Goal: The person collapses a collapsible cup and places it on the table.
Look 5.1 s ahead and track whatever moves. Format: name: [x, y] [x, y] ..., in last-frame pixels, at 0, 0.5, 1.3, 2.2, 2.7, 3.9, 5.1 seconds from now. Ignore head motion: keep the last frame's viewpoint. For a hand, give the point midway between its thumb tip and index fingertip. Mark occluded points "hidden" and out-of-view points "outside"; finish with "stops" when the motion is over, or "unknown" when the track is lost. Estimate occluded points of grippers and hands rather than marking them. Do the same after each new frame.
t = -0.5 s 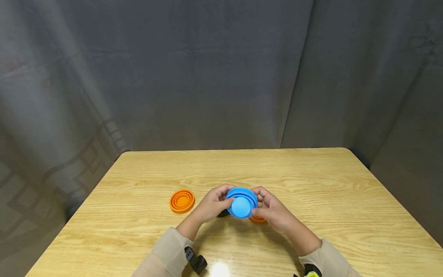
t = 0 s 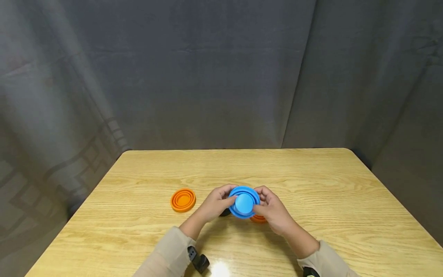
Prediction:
blue collapsible cup: [244, 202] [244, 203] [244, 202] [246, 202] [249, 200] [260, 199] [295, 204]
left hand: [243, 196] [243, 199] [241, 198] [243, 200] [245, 201] [255, 198] [295, 204]
right hand: [252, 204] [253, 203] [255, 202] [259, 200] [260, 199] [267, 199] [302, 205]

